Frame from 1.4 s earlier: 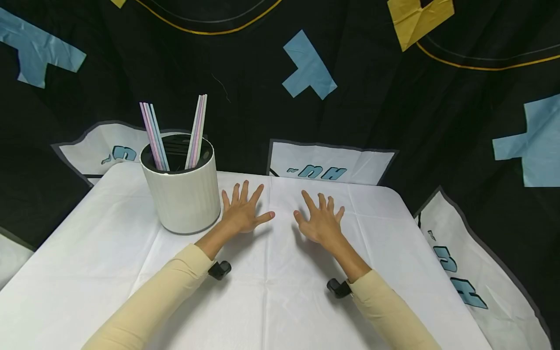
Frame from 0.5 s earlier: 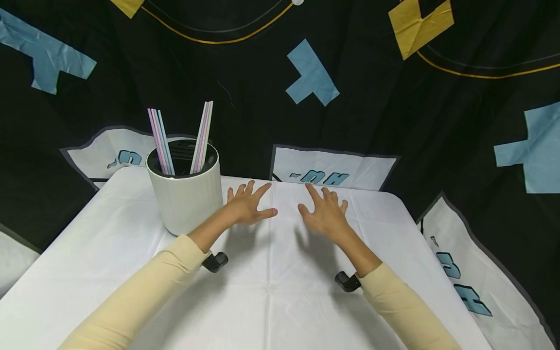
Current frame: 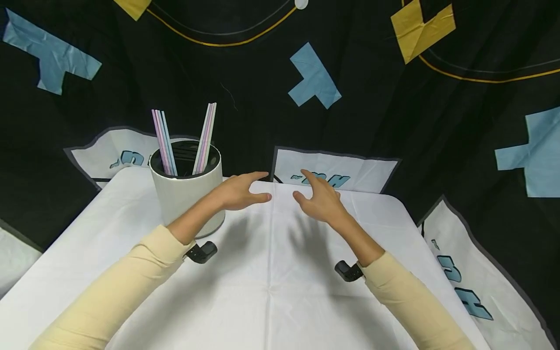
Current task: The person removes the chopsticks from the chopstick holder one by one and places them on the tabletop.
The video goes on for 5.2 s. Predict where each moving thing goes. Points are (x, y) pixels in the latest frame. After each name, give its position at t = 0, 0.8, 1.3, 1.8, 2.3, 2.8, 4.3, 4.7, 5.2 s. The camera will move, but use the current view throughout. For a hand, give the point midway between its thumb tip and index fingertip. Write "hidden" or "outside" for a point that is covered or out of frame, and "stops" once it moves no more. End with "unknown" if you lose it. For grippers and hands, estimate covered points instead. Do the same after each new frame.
white ribbed chopstick holder: (187, 190) (187, 190) (187, 190) (187, 190) (189, 191) (188, 191) (265, 202) (271, 203) (271, 203)
left hand: (269, 185) (215, 144) (156, 126) (152, 144) (163, 151) (165, 153) (242, 166) (250, 167) (253, 163)
right hand: (299, 181) (262, 158) (232, 152) (222, 150) (216, 155) (216, 156) (293, 169) (301, 170) (300, 171)

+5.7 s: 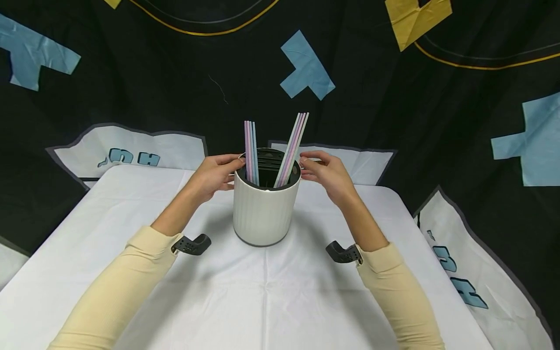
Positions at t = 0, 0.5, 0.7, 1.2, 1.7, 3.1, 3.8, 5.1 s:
pale green chopstick: (297, 149) (297, 149) (297, 147) (297, 146) (312, 127) (374, 216) (375, 234) (378, 238)
right hand: (301, 158) (296, 161) (294, 161) (296, 157) (315, 126) (374, 204) (375, 221) (360, 192)

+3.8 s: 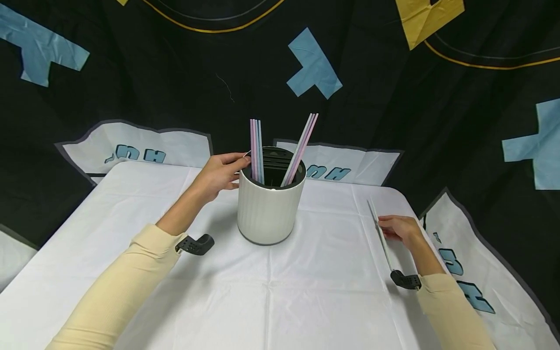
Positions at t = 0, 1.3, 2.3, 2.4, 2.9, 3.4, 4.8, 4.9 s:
pink chopstick: (304, 150) (304, 150) (304, 150) (303, 148) (304, 145) (327, 128) (378, 212) (378, 216)
right hand: (381, 222) (365, 192) (307, 158) (304, 159) (302, 157) (332, 125) (378, 201) (377, 206)

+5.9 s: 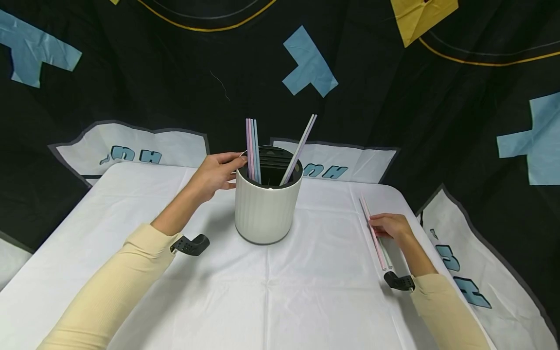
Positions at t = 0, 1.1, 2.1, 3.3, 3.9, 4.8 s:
lavender chopstick: (300, 150) (300, 150) (299, 149) (324, 134) (359, 154) (367, 212)
right hand: (371, 221) (349, 180) (300, 155) (329, 128) (366, 142) (367, 200)

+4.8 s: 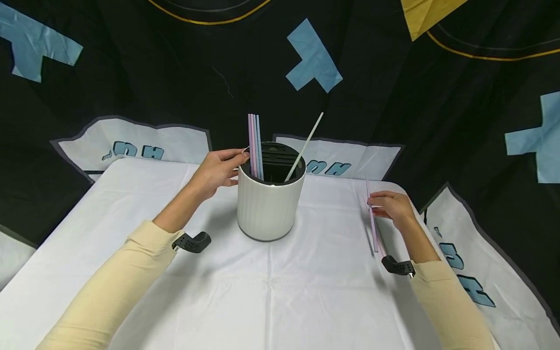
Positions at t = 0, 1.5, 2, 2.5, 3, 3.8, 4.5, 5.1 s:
lavender chopstick: (371, 210) (369, 230) stops
pale green chopstick: (304, 147) (304, 147) (304, 147) (304, 147) (304, 146) (357, 133) (370, 194) (362, 217)
right hand: (371, 198) (369, 215) (352, 181) (314, 154) (302, 154) (367, 122) (374, 179) (364, 202)

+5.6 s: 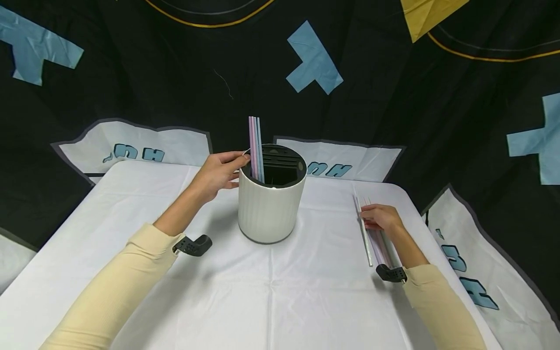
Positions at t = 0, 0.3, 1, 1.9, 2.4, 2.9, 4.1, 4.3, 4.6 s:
light blue chopstick: (261, 150) (261, 150) (261, 150) (261, 150) (261, 150) (261, 151) (336, 135) (346, 150) (355, 178)
right hand: (362, 211) (363, 215) (364, 214) (307, 152) (269, 153) (263, 159) (349, 118) (357, 131) (362, 159)

